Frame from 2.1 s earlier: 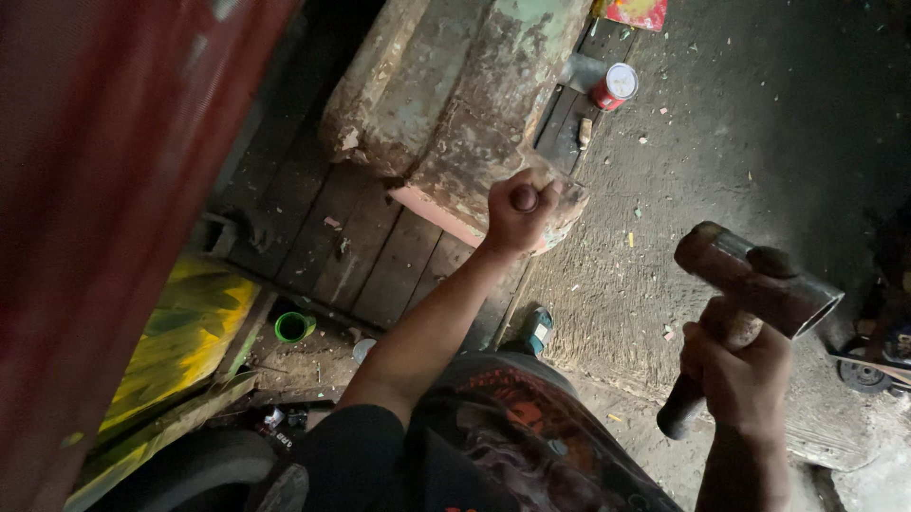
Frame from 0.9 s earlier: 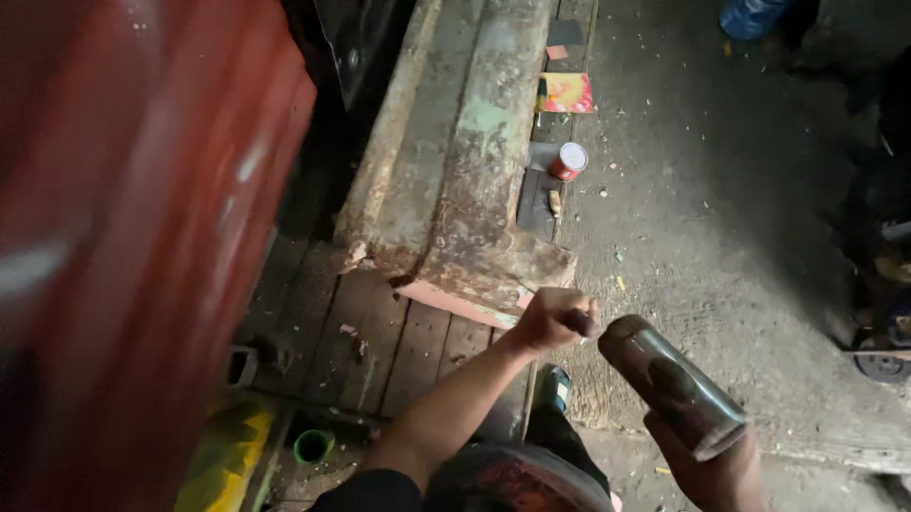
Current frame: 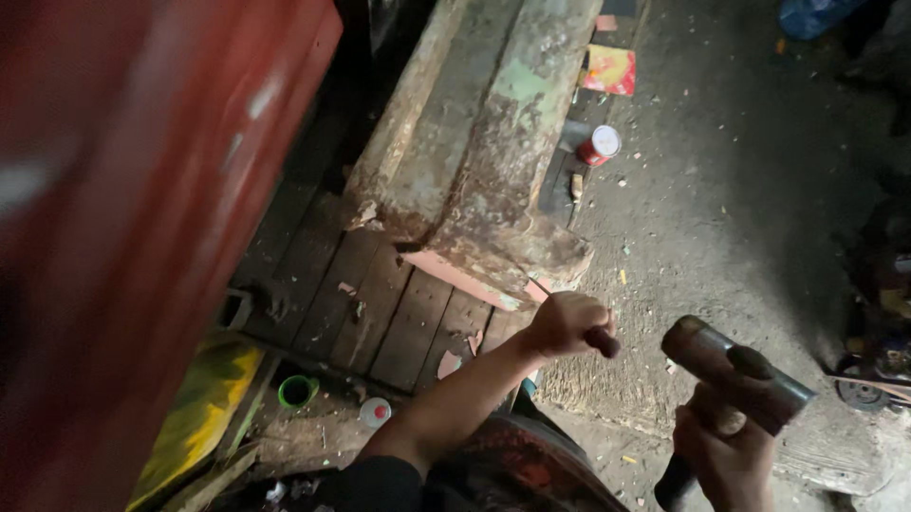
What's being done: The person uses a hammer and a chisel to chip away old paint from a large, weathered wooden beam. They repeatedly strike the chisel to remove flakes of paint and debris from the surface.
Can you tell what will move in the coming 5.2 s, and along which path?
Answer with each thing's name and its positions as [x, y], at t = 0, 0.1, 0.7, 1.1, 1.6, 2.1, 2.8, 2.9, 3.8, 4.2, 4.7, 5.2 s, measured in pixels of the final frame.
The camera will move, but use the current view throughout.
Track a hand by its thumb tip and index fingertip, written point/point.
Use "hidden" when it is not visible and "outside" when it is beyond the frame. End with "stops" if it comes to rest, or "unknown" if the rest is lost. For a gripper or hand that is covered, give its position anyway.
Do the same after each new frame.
short-handled metal sledgehammer: [725, 407] [713, 404] [711, 413] [706, 408] [703, 408] [731, 421] [774, 349] [797, 354] [716, 342] [782, 354] [773, 373] [782, 352]
chisel with dark red handle: [581, 323] [577, 339] [571, 352] [570, 349] [571, 351] [593, 323] [622, 294] [620, 290] [606, 292] [610, 298] [620, 299] [591, 310]
left hand: [618, 343]/[593, 332] [613, 342]/[585, 345] [603, 352]/[570, 356] [602, 346]/[571, 354] [601, 347]/[573, 355] [625, 337]/[603, 327] [662, 295]/[635, 294] [661, 298]/[629, 293] [647, 298]/[612, 295] [645, 314]/[619, 310] [645, 300]/[633, 297] [617, 305]/[602, 311]
right hand: [680, 413]/[711, 367] [675, 418]/[718, 364] [670, 419]/[686, 389] [670, 419]/[689, 376] [672, 422]/[704, 366] [698, 422]/[727, 379] [727, 378]/[739, 380] [744, 362]/[754, 361] [702, 379]/[712, 375] [735, 381]/[753, 349] [730, 378]/[739, 361] [743, 378]/[757, 361]

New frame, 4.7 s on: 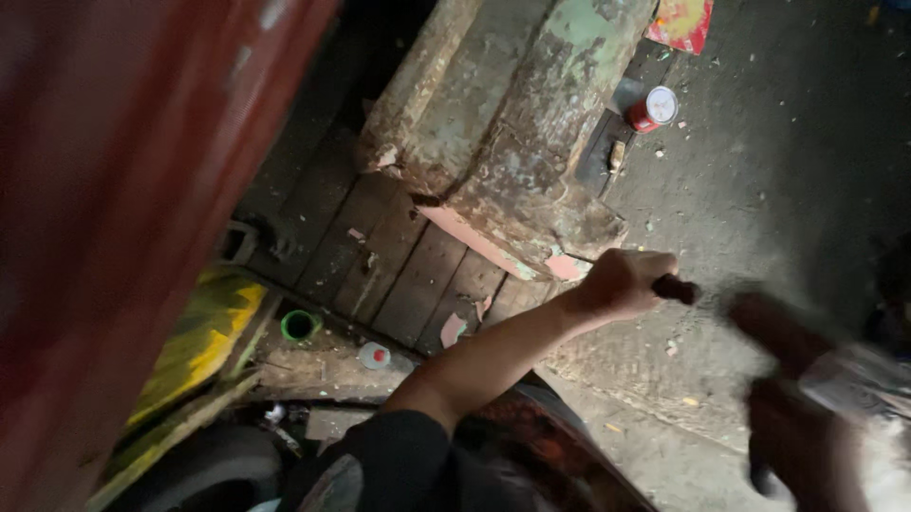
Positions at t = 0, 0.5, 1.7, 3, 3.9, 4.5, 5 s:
short-handled metal sledgehammer: [806, 381] [822, 361] [776, 365] [844, 391] [830, 386] [891, 322] [813, 302]
chisel with dark red handle: [649, 280] [616, 288] [572, 222] [620, 257] [604, 205] [621, 221] [635, 178]
left hand: [678, 285]/[663, 279] [645, 286]/[627, 290] [603, 212]/[574, 234] [649, 253]/[633, 259] [634, 201]/[613, 220] [647, 221]/[632, 235] [664, 182]/[640, 195]
right hand: [756, 379]/[770, 363] [771, 381]/[791, 367] [720, 377]/[736, 367] [782, 397]/[840, 343] [763, 392]/[790, 395] [816, 353]/[850, 327] [758, 326]/[769, 325]

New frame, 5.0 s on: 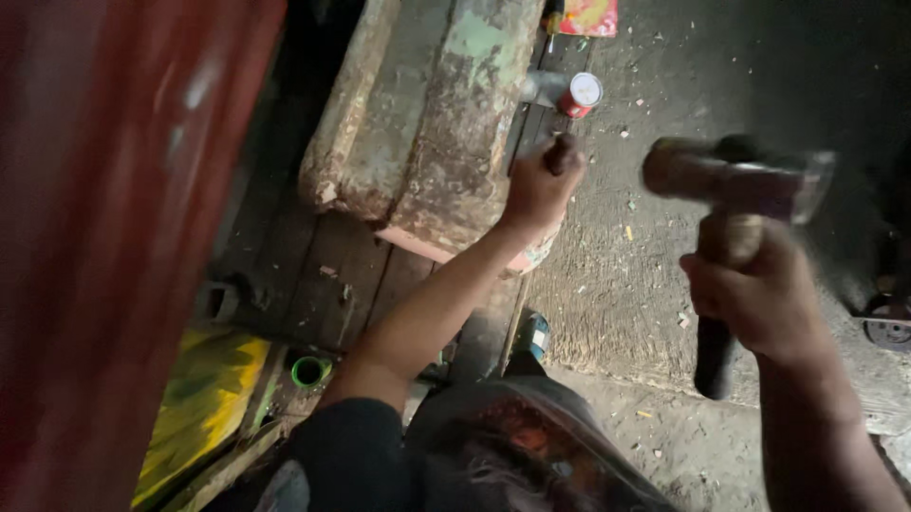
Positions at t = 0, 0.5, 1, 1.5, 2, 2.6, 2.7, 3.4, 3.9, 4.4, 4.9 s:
short-handled metal sledgehammer: [732, 230] [715, 237] [711, 232] [697, 258] [728, 256] [722, 271] [720, 272] [627, 283] [701, 292] [695, 296] [698, 277]
chisel with dark red handle: [558, 158] [548, 187] [544, 195] [536, 244] [515, 214] [504, 217] [507, 219] [538, 265] [479, 245] [500, 232] [533, 222]
left hand: [584, 155]/[567, 172] [569, 189]/[562, 198] [566, 192]/[561, 206] [564, 230]/[555, 240] [543, 211]/[530, 226] [534, 204]/[512, 227] [536, 206]/[514, 230] [561, 260]/[556, 270] [504, 234]/[494, 234] [529, 219]/[509, 238] [557, 214]/[538, 234]
right hand: [691, 265]/[700, 262] [676, 268]/[690, 261] [673, 261]/[685, 254] [658, 283]/[663, 250] [681, 282]/[695, 271] [675, 296]/[690, 282] [674, 297]/[688, 284] [629, 309]/[624, 268] [662, 314]/[673, 310] [656, 318]/[670, 311] [666, 307]/[677, 274]

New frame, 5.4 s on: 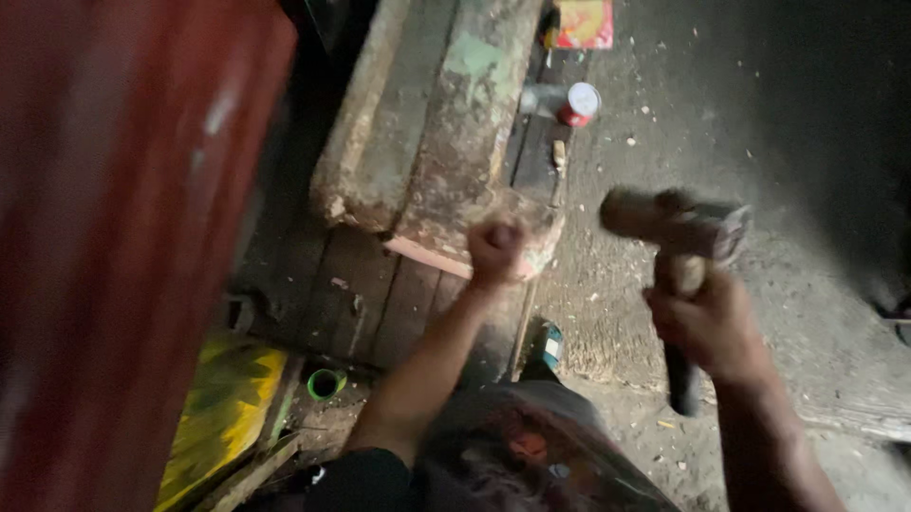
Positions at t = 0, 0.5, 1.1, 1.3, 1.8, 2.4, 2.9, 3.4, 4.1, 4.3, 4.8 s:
short-handled metal sledgehammer: [679, 265] [681, 260] [692, 256] [613, 244] [685, 248] [655, 280] [662, 286] [660, 285] [626, 310] [656, 294] [661, 275]
chisel with dark red handle: [500, 236] [507, 223] [539, 224] [540, 229] [493, 228] [489, 249] [487, 250] [494, 253] [533, 262] [515, 255] [481, 256]
left hand: [525, 218]/[512, 242] [533, 212]/[512, 234] [561, 218]/[549, 233] [566, 219]/[554, 227] [517, 217]/[497, 241] [515, 236]/[496, 255] [514, 236]/[499, 252] [520, 241]/[499, 264] [559, 258]/[547, 263] [540, 247]/[532, 257] [506, 239]/[488, 259]
right hand: [649, 293]/[656, 282] [647, 287]/[660, 280] [659, 281]/[674, 242] [616, 267]/[613, 242] [651, 280]/[663, 272] [626, 309]/[639, 304] [631, 313]/[644, 305] [631, 315]/[642, 307] [612, 330]/[620, 310] [629, 319]/[636, 321] [636, 297]/[644, 294]

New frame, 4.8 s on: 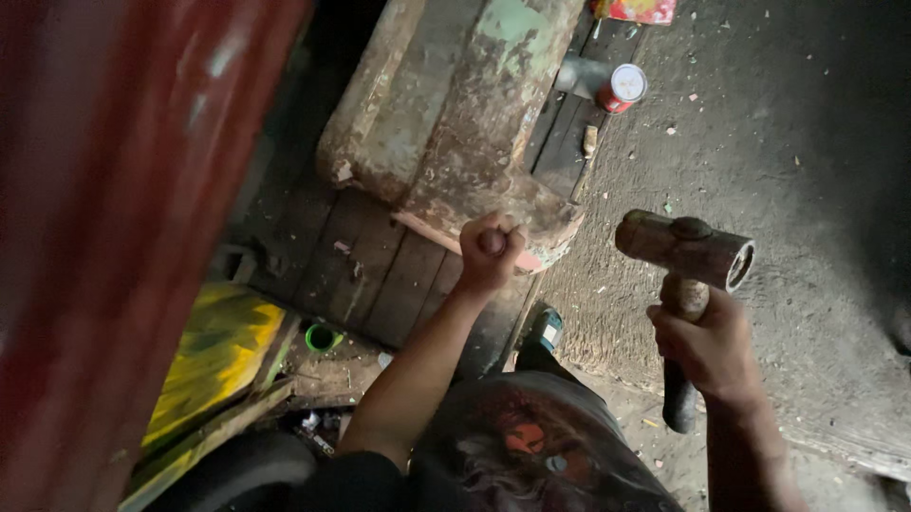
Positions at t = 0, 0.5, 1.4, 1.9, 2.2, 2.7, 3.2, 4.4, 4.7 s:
short-handled metal sledgehammer: [685, 292] [684, 287] [730, 332] [702, 326] [702, 322] [728, 341] [666, 321] [716, 330] [718, 330]
chisel with dark red handle: [492, 242] [496, 246] [529, 222] [526, 219] [520, 220] [549, 245] [524, 241] [509, 231] [520, 233]
left hand: [522, 227]/[500, 246] [525, 228]/[507, 250] [558, 219]/[539, 241] [552, 211]/[527, 231] [548, 214]/[523, 232] [577, 240]/[561, 251] [551, 228]/[540, 245] [540, 219]/[519, 240] [550, 223]/[530, 241]
right hand: [653, 311]/[662, 309] [654, 309]/[664, 312] [682, 361]/[693, 352] [658, 347]/[673, 354] [658, 344]/[675, 342] [677, 354]/[695, 318] [636, 346]/[644, 332] [672, 352]/[694, 355] [674, 353]/[692, 349]

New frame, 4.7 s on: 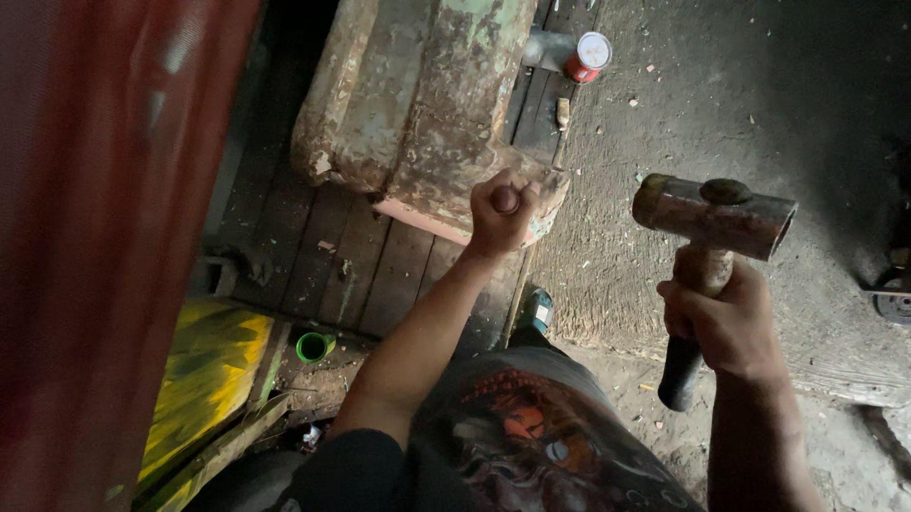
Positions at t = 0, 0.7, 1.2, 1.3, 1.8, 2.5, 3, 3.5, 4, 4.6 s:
short-handled metal sledgehammer: [703, 262] [625, 239] [692, 238] [686, 239] [690, 234] [687, 222] [685, 220] [690, 226] [715, 231] [703, 239]
chisel with dark red handle: [505, 199] [526, 188] [512, 178] [513, 182] [519, 188] [539, 209] [522, 188] [549, 197] [516, 195] [534, 201]
left hand: [533, 186]/[517, 206] [563, 197]/[548, 208] [539, 178]/[523, 193] [539, 175]/[516, 194] [545, 182]/[529, 202] [565, 206]/[552, 220] [548, 181]/[536, 198] [575, 191]/[561, 203] [543, 189]/[521, 210] [562, 192]/[543, 210]
right hand: [666, 290]/[681, 284] [630, 273]/[630, 258] [655, 268]/[669, 262] [647, 269]/[663, 266] [650, 265]/[666, 262] [651, 250]/[660, 209] [649, 251]/[661, 246] [642, 250]/[650, 211] [673, 263]/[688, 256] [663, 267]/[685, 269]

